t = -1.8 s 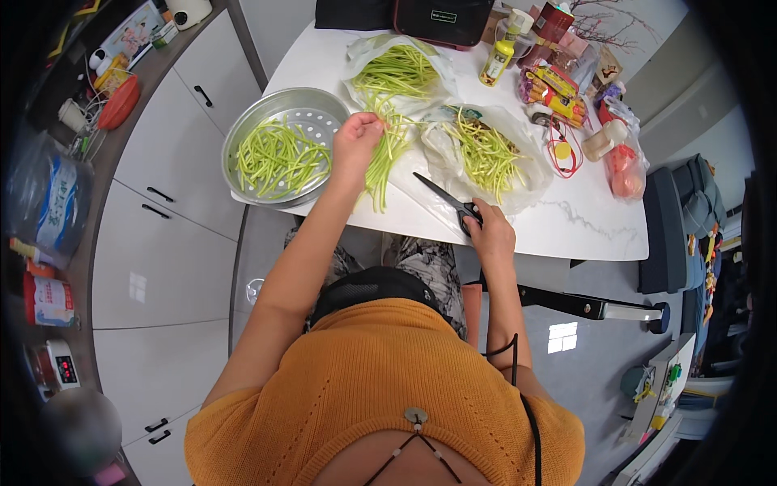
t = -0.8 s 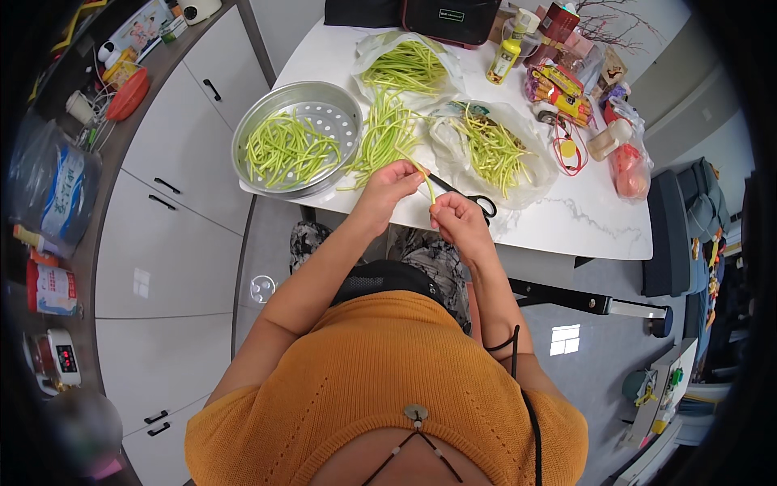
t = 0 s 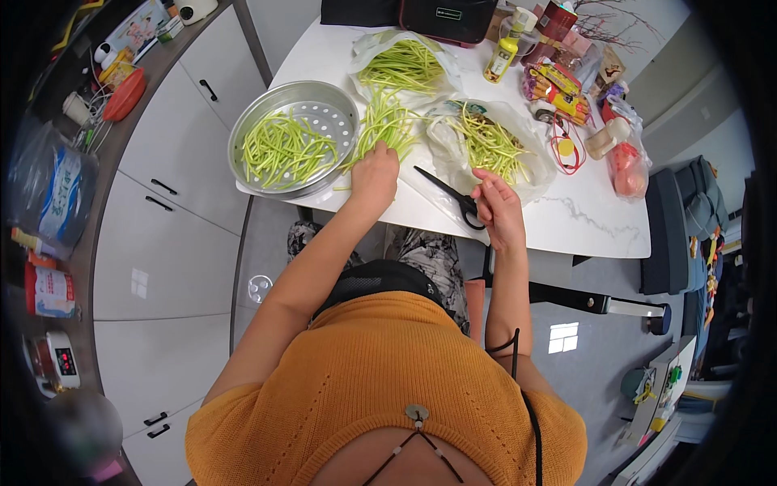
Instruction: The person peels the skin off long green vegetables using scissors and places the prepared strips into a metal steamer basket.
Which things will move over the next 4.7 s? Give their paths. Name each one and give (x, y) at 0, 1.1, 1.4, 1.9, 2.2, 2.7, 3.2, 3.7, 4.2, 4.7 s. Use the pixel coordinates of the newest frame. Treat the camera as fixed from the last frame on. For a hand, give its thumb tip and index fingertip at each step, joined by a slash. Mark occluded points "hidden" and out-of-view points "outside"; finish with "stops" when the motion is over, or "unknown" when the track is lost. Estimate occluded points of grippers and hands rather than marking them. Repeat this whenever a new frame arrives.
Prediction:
long green vegetable stalk: hidden (420, 197) (438, 193) (447, 190) (445, 193) (446, 211) (412, 221) (397, 189) (407, 202) (416, 203)
left hand: (390, 168)/(387, 163) (403, 188)/(404, 180) (405, 211)/(406, 201) (414, 232)/(417, 221) (415, 234)/(416, 223) (416, 235)/(416, 225) (411, 223)/(418, 217) (404, 204)/(413, 198) (414, 217)/(413, 223) (422, 228)/(425, 235)
right hand: (486, 179)/(475, 172) (436, 222)/(435, 212) (460, 222)/(454, 205) (467, 214)/(451, 180) (465, 214)/(448, 182) (474, 199)/(458, 190) (472, 191)/(471, 171) (415, 225)/(414, 226) (436, 210)/(439, 212) (439, 206)/(442, 207)

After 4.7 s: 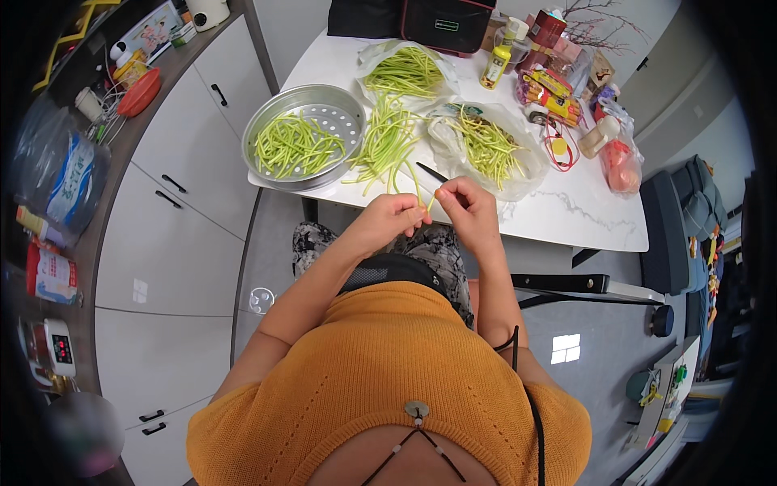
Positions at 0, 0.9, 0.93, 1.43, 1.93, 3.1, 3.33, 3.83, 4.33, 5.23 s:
long green vegetable stalk: (419, 191) (501, 167) (501, 167) hidden hidden hidden hidden hidden hidden hidden
long green vegetable stalk: hidden hidden hidden (405, 159) (441, 160) (439, 175) (444, 177) (445, 178) (444, 193) (432, 177)
left hand: (425, 213)/(428, 221) (395, 193)/(382, 188) (394, 193)/(382, 188) (385, 185)/(378, 186) (395, 192)/(387, 190) (403, 207)/(397, 208) (407, 209)/(401, 210) (407, 210)/(402, 213) (412, 222)/(408, 226) (407, 197)/(403, 200)
right hand: (441, 194)/(443, 195) (496, 174)/(499, 166) (495, 175)/(497, 167) (471, 181)/(468, 176) (500, 160)/(469, 152) (455, 194)/(448, 164) (457, 184)/(451, 165) (461, 186)/(461, 160) (469, 185)/(460, 173) (455, 187)/(451, 171)

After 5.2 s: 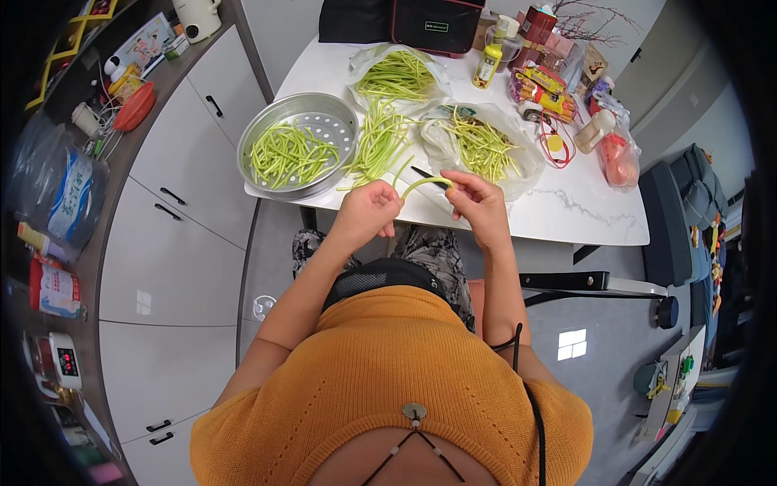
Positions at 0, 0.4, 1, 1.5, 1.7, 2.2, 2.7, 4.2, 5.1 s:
long green vegetable stalk: (426, 181) (435, 186) (438, 191) (441, 205) (440, 200) (433, 212) (432, 220) (403, 191) (425, 200)
left hand: (402, 202)/(399, 205) (407, 206)/(405, 211) (413, 218)/(411, 221) (422, 228)/(418, 231) (421, 227)/(419, 229) (427, 224)/(426, 220) (427, 220)/(424, 214) (392, 184)/(392, 178) (410, 203)/(409, 205)
right hand: (449, 191)/(445, 174) (449, 203)/(433, 174) (447, 203)/(424, 179) (450, 191)/(435, 185) (448, 187)/(442, 181) (441, 190)/(439, 177) (429, 196)/(431, 183) (418, 204)/(421, 197) (428, 210)/(421, 189)

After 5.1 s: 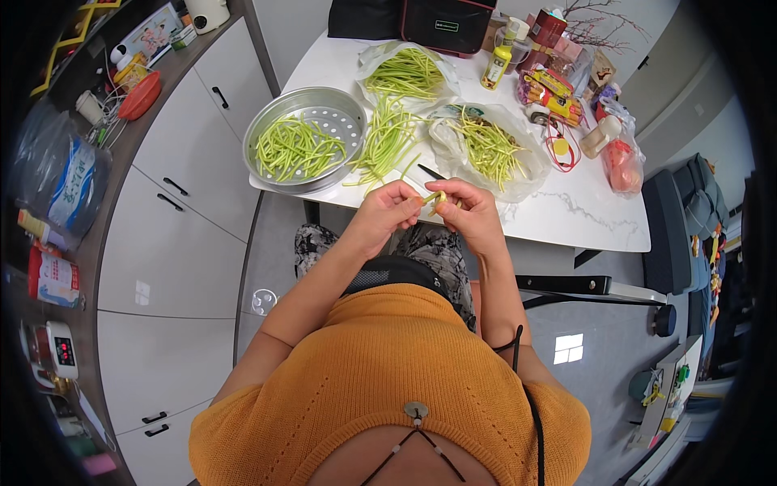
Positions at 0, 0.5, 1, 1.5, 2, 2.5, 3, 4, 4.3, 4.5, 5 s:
black scissors: (433, 174) (433, 174) (433, 174) (433, 174) (463, 188) (471, 187) (485, 170) (499, 161) (479, 175) (464, 183) (455, 181)
long green vegetable stalk: (431, 198) (435, 199) (436, 190) (421, 179) (412, 166) (421, 160) (446, 127) (470, 146) (395, 116) hidden hidden
left hand: (417, 200)/(415, 202) (420, 203)/(419, 204) (420, 199)/(423, 203) (407, 184)/(415, 195) (404, 175)/(416, 178) (409, 170)/(417, 169) (440, 132)/(441, 133) (468, 142)/(466, 142) (392, 118)/(394, 113) (332, 123)/(331, 120) (403, 182)/(404, 172)
right hand: (434, 208)/(428, 187) (443, 195)/(433, 187) (457, 186)/(452, 180) (492, 173)/(498, 151) (476, 211)/(476, 191) (488, 224)/(481, 200) (478, 208)/(475, 186) (487, 186)/(485, 176) (477, 210)/(477, 188) (470, 214)/(475, 192) (469, 214)/(475, 192)

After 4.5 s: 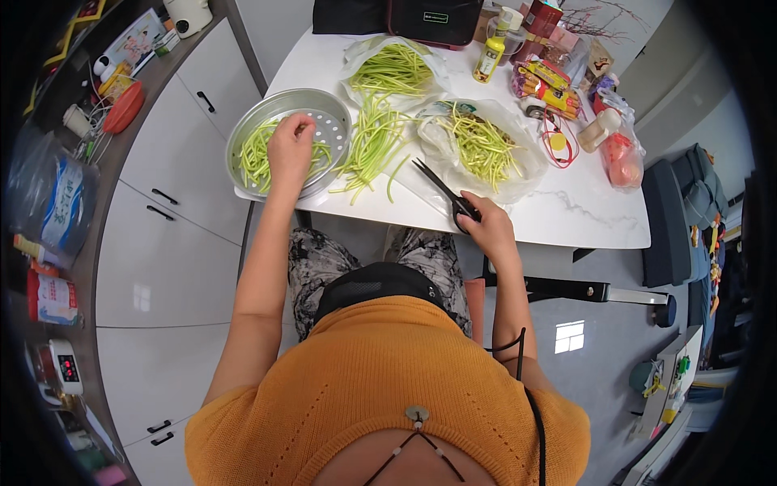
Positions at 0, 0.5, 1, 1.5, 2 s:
short curved green vegetable stalk: (393, 176) (402, 162) (413, 175) (432, 189) (438, 195)
left hand: (316, 128)/(315, 125) (393, 184)/(393, 174) (399, 180)/(402, 174) (418, 189)/(420, 182) (428, 202)/(428, 197)
right hand: (463, 217)/(468, 193) (462, 216)/(468, 194) (461, 190)/(462, 175) (439, 213)/(435, 196) (445, 197)/(439, 186)

